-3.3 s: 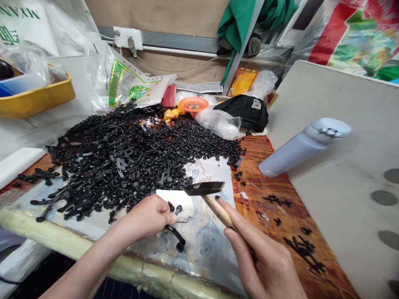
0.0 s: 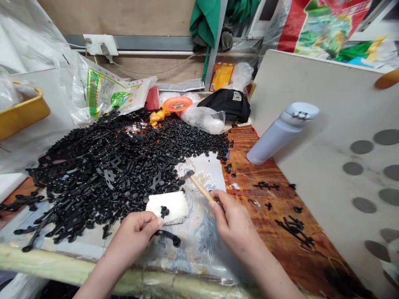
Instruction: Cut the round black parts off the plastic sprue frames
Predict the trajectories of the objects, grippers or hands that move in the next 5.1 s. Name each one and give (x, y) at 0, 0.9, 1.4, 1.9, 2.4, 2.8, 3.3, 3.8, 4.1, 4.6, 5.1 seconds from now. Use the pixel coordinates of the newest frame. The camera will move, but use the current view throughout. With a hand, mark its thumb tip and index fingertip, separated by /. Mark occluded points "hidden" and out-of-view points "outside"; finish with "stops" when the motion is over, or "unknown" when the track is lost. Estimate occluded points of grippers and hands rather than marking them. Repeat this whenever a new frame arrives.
wooden-handled hammer: (206, 194) (199, 202) (203, 201) (203, 203) (202, 202) (202, 202) (202, 203) (208, 199) (229, 219) stops
black plastic sprue frame: (158, 231) (159, 233) (160, 229) (164, 230) (164, 230) (165, 229) (165, 229) (163, 231) (162, 232) (152, 237) (161, 227)
left hand: (165, 217)/(150, 235) (168, 217)/(153, 236) (166, 216)/(154, 237) (169, 216)/(158, 237) (171, 216)/(157, 237) (172, 216)/(159, 237) (172, 217)/(160, 238) (169, 216)/(156, 237) (167, 217)/(154, 240) (156, 221)/(145, 245) (166, 214)/(153, 232)
right hand: (214, 201)/(209, 198) (206, 207)/(199, 196) (208, 206)/(201, 196) (209, 208)/(201, 199) (210, 209)/(202, 199) (211, 208)/(203, 199) (210, 210)/(202, 199) (216, 206)/(211, 199) (191, 212)/(185, 208) (169, 212)/(167, 215) (175, 209)/(172, 211)

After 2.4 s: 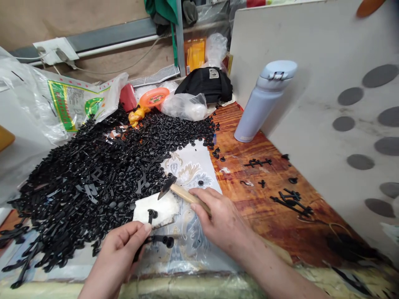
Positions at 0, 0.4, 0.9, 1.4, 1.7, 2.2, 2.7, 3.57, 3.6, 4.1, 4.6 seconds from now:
wooden-handled hammer: (190, 198) (190, 197) (191, 198) (199, 192) (222, 208) (222, 208) (222, 208) (222, 208) (222, 208) (203, 194) (178, 216)
black plastic sprue frame: (149, 238) (150, 236) (150, 236) (149, 239) (147, 240) (137, 248) (149, 234) (153, 235) (153, 235) (149, 234) hidden
left hand: (154, 221)/(144, 246) (155, 222)/(147, 245) (156, 222)/(147, 246) (153, 222)/(143, 247) (150, 223)/(141, 250) (138, 231)/(133, 257) (150, 220)/(140, 242) (154, 223)/(139, 240) (154, 223)/(139, 240) (154, 222)/(138, 237) unknown
right hand: (197, 204)/(188, 195) (198, 203)/(189, 194) (198, 204)/(189, 195) (205, 198)/(199, 192) (177, 212)/(170, 209) (156, 217)/(154, 220) (163, 211)/(159, 214) (164, 210)/(160, 214) (164, 211)/(160, 214) (205, 202)/(205, 193) (190, 220)/(175, 202)

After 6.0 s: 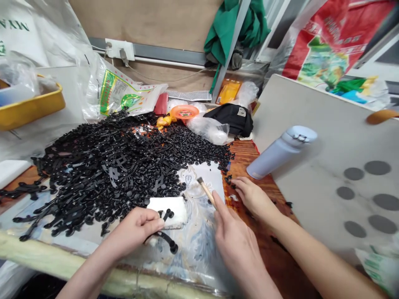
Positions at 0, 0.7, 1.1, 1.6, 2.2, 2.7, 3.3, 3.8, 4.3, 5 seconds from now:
wooden-handled hammer: (209, 196) (211, 221) (211, 221) (211, 221) (203, 200) (211, 205) (212, 205) (194, 223) (189, 225) (190, 225)
black plastic sprue frame: (160, 233) (156, 233) (154, 227) (144, 241) (153, 238) (162, 232) (162, 235) (162, 237) stops
left hand: (168, 221)/(152, 233) (141, 222)/(143, 205) (155, 227)/(155, 222) (149, 227)/(139, 242) (156, 223)/(148, 243) (168, 215)/(157, 232) (168, 219)/(154, 237) stops
right hand: (219, 214)/(210, 191) (169, 219)/(169, 226) (172, 231)/(170, 235) (165, 215)/(158, 212) (205, 211)/(205, 208) (213, 215)/(214, 212) (216, 215)/(212, 212) (202, 243)/(191, 214) (205, 244)/(189, 218) (202, 242)/(188, 215)

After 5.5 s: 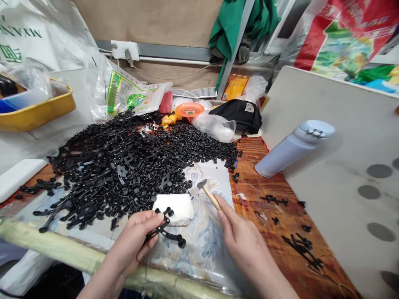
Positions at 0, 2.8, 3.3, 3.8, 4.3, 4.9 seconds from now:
wooden-handled hammer: (213, 199) hidden (197, 179) stops
black plastic sprue frame: hidden hidden (150, 212) hidden hidden (156, 231)
handful of round black plastic parts: hidden hidden hidden hidden (162, 174) (173, 203)
right hand: (222, 212)/(215, 195) (155, 147)/(157, 144) (167, 206)/(156, 206) (178, 192)/(178, 183) (160, 179)/(159, 178) (194, 207)/(184, 206)

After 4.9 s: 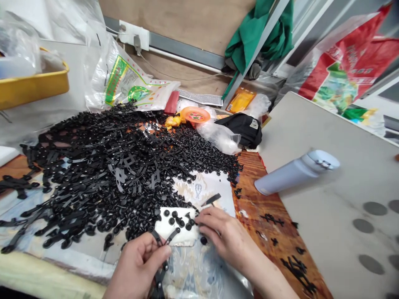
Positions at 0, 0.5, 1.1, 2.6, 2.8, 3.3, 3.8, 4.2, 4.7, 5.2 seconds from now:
wooden-handled hammer: (215, 205) (215, 205) (215, 205) (241, 217) (240, 218) (238, 217) (245, 235) (224, 239) (206, 241) (219, 242)
black plastic sprue frame: (162, 253) (148, 257) (147, 258) (159, 268) (161, 269) (160, 270) (159, 272) (155, 273) (149, 272) (147, 269)
handful of round black plastic parts: (180, 219) (170, 217) stops
left hand: (173, 243)/(165, 256) (154, 235)/(151, 238) (154, 233)/(150, 237) (170, 243)/(159, 245) (172, 243)/(158, 251) (171, 242)/(158, 253) (171, 242)/(162, 251) (166, 240)/(149, 265) (167, 237)/(146, 258) (165, 235)/(147, 253)
right hand: (203, 226)/(193, 224) (177, 228)/(174, 235) (176, 226)/(173, 227) (234, 221)/(225, 213) (232, 222)/(223, 214) (231, 222)/(222, 214) (230, 238)/(215, 220) (216, 250)/(200, 225) (211, 244)/(192, 226) (212, 250)/(194, 228)

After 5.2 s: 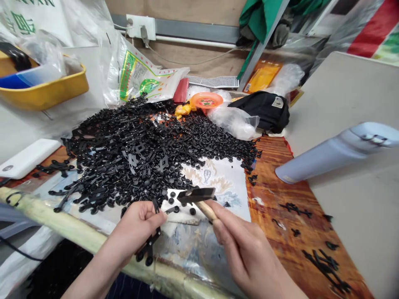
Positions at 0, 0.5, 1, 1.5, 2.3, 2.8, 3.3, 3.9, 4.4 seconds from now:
wooden-handled hammer: (206, 211) (195, 216) (220, 205) (223, 223) (192, 218) (200, 218) (194, 209) (221, 211) (207, 220)
black plastic sprue frame: (152, 235) (152, 233) (149, 229) (155, 228) (140, 231) (148, 228) (145, 225) (140, 228) (160, 222)
left hand: (168, 210)/(152, 223) (169, 210)/(152, 221) (169, 207)/(158, 222) (167, 216)/(157, 226) (154, 208)/(151, 223) (161, 211)/(151, 223) (160, 209)/(148, 219) (162, 206)/(150, 224) (171, 214)/(159, 227)
right hand: (210, 225)/(193, 205) (208, 225)/(190, 209) (224, 212)/(210, 203) (235, 235)/(217, 216) (202, 228)/(189, 212) (209, 229)/(197, 207) (200, 227)/(186, 202) (226, 220)/(214, 199) (215, 234)/(203, 211)

